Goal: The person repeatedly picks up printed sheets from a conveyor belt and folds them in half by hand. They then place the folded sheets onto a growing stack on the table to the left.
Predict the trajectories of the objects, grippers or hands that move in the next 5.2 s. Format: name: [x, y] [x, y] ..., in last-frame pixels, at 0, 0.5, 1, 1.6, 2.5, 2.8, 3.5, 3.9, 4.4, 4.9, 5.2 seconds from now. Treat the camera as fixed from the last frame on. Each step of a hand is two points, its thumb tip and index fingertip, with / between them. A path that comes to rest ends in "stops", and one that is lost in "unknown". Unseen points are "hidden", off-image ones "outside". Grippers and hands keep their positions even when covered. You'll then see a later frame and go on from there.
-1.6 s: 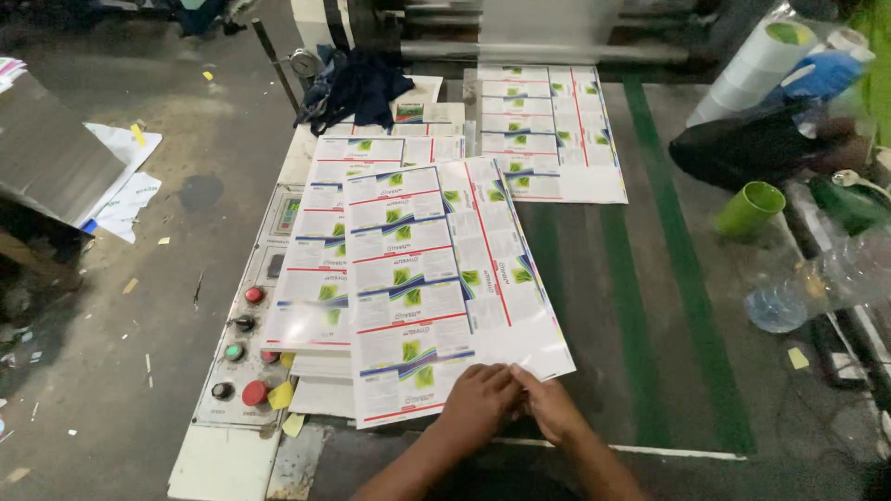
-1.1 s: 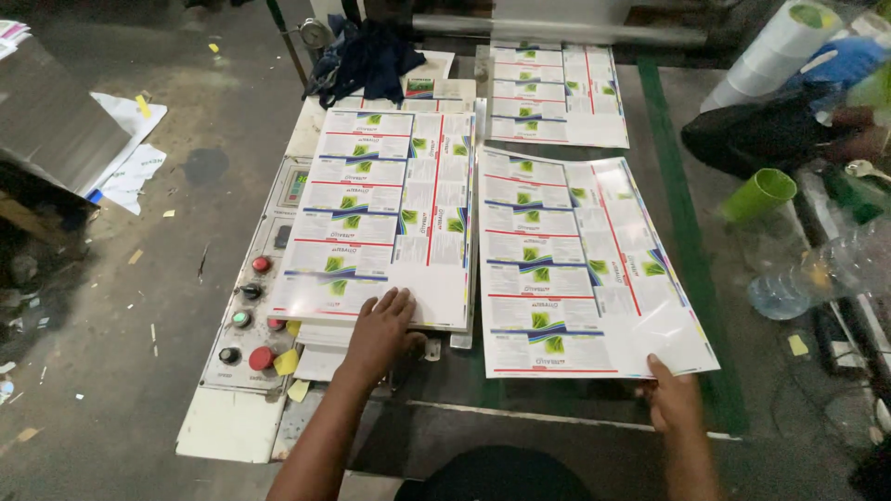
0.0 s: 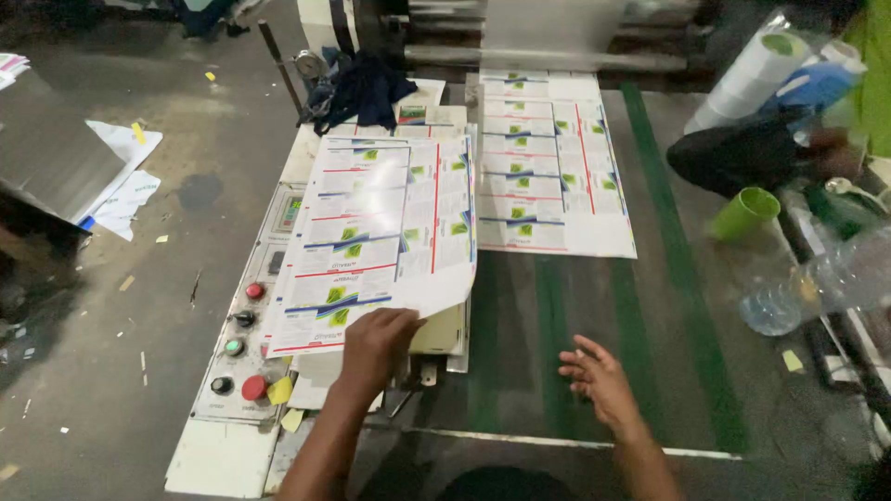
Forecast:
printed label sheet: [383, 237] [428, 302] [550, 283] [561, 221] [525, 158] [525, 158] [525, 158] [525, 158] [525, 158] hidden hidden
printed label sheet: hidden [339, 250] [339, 250] [373, 240] [378, 318] [401, 328] [568, 263] [559, 207] [572, 131] stops
printed label sheet: hidden hidden hidden hidden hidden [320, 285] [391, 275] [377, 241] [376, 236] [450, 274] [527, 294]
left hand: [420, 327]/[417, 319] [508, 403]/[508, 385] [418, 353]/[407, 323] [397, 343]/[401, 337] [474, 385]/[478, 362] [498, 407]/[500, 386] [425, 395]/[412, 336] [355, 361]/[360, 350] [362, 356]/[369, 347] [494, 392]/[495, 369] [467, 390]/[465, 366]
right hand: [580, 354]/[580, 340] [531, 376]/[521, 380] [646, 379]/[641, 374] [623, 296]/[618, 293] [502, 373]/[494, 370] [530, 371]/[525, 366] [660, 357]/[660, 352] [632, 298]/[631, 292] [609, 253]/[610, 247] [514, 388]/[506, 371] [599, 380]/[596, 377]

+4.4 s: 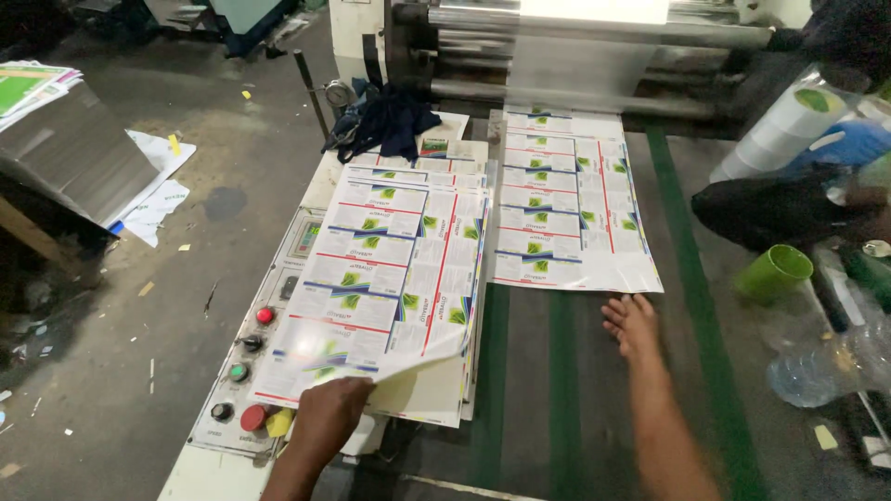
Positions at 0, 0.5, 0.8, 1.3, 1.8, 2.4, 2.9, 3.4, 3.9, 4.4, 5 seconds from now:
printed label sheet: [383, 278] [455, 330] [537, 345] [591, 313] [574, 249] [571, 191] [571, 191] [571, 191] [571, 191] hidden hidden
printed label sheet: hidden [336, 357] [336, 357] [413, 326] [415, 326] [372, 431] [470, 418] [592, 393] [616, 207] stops
printed label sheet: hidden hidden hidden hidden hidden hidden [363, 301] [378, 302] [384, 314] [423, 338] [592, 356]
left hand: [360, 395]/[369, 386] [495, 450]/[497, 425] [467, 441]/[467, 416] [404, 413]/[406, 399] [390, 403]/[380, 404] [466, 450]/[465, 431] [432, 448]/[432, 414] [390, 416]/[391, 412] [389, 415]/[384, 399] [461, 416]/[466, 401] [440, 449]/[434, 404]
right hand: [625, 299]/[627, 292] [517, 441]/[510, 421] [608, 438]/[605, 433] [640, 404]/[634, 396] [609, 324]/[601, 322] [493, 446]/[484, 433] [620, 475]/[620, 474] [646, 424]/[642, 417] [622, 352]/[618, 345] [520, 440]/[510, 418] [651, 457]/[650, 450]

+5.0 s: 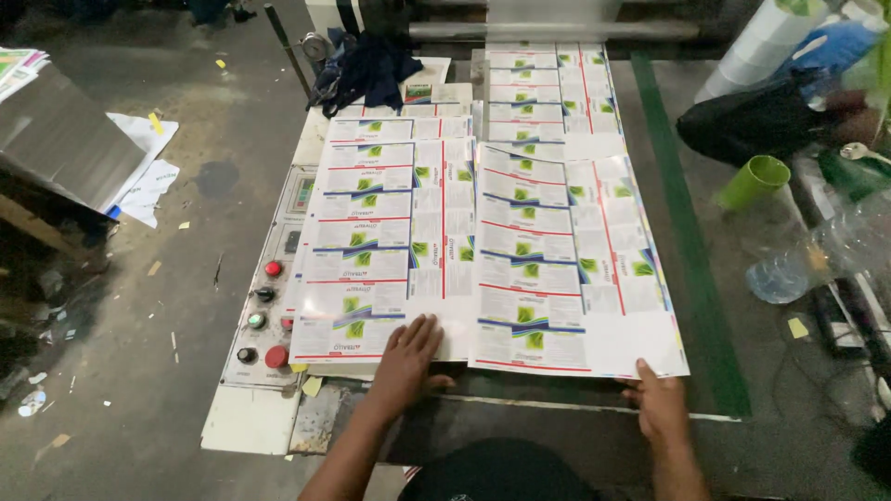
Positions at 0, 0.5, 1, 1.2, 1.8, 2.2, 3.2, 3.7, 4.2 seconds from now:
printed label sheet: [571, 257] [573, 231] [563, 97] [563, 97] [563, 97] [563, 97] [563, 97] hidden hidden
printed label sheet: [386, 244] [389, 237] [419, 268] [458, 274] [572, 297] [593, 287] [574, 161] stops
printed label sheet: hidden hidden [326, 216] [326, 216] [326, 216] [326, 216] [393, 231] [487, 291] [582, 297]
left hand: [447, 369]/[438, 331] [402, 330]/[401, 323] [463, 360]/[462, 350] [512, 381]/[512, 364] [433, 334]/[434, 290] [424, 314]/[423, 293] [452, 324]/[447, 320] [471, 345]/[470, 339] [408, 311]/[408, 307]
right hand: [639, 362]/[638, 357] [625, 318]/[625, 312] [561, 349]/[556, 338] [529, 368]/[518, 364] [660, 378]/[657, 375] [671, 388]/[670, 384] [551, 352]/[543, 343] [587, 365]/[581, 357] [666, 407]/[662, 402]

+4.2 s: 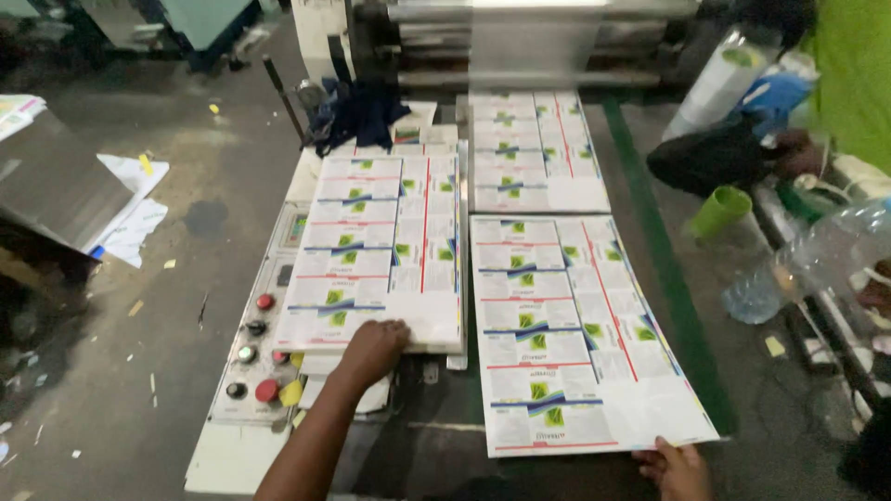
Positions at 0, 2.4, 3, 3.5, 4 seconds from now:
printed label sheet: [571, 327] [543, 132] [543, 132] hidden hidden
printed label sheet: [379, 250] hidden [575, 231] [560, 161] [560, 161]
printed label sheet: hidden [384, 249] [392, 248] [411, 243] [483, 313]
left hand: [401, 345]/[401, 341] [398, 343]/[404, 334] [397, 344]/[402, 345] [452, 347]/[457, 331] [458, 292]/[441, 232]

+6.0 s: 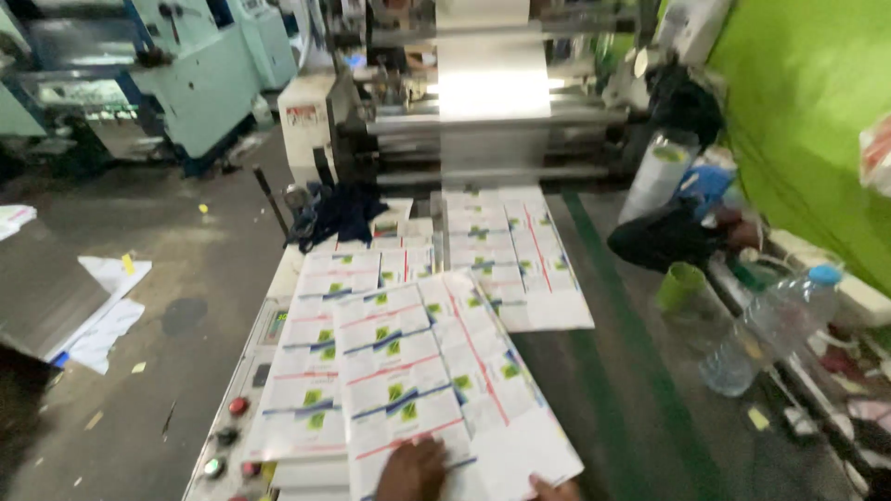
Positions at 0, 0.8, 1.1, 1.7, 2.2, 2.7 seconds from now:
printed label sheet: [445, 397] [537, 394] [524, 342] [489, 288] stops
printed label sheet: [317, 345] [357, 334] [355, 338] [414, 393] [516, 400] [549, 410]
printed label sheet: hidden hidden hidden [307, 351] [307, 351] [366, 336]
left hand: [429, 474]/[430, 457] [367, 426]/[368, 427] [377, 437]/[369, 438] outside/[482, 495] [379, 454]/[366, 417] [356, 420]/[358, 418]
right hand: [541, 473]/[539, 463] outside [594, 420]/[590, 419] [498, 485]/[484, 487] outside/[610, 495] outside

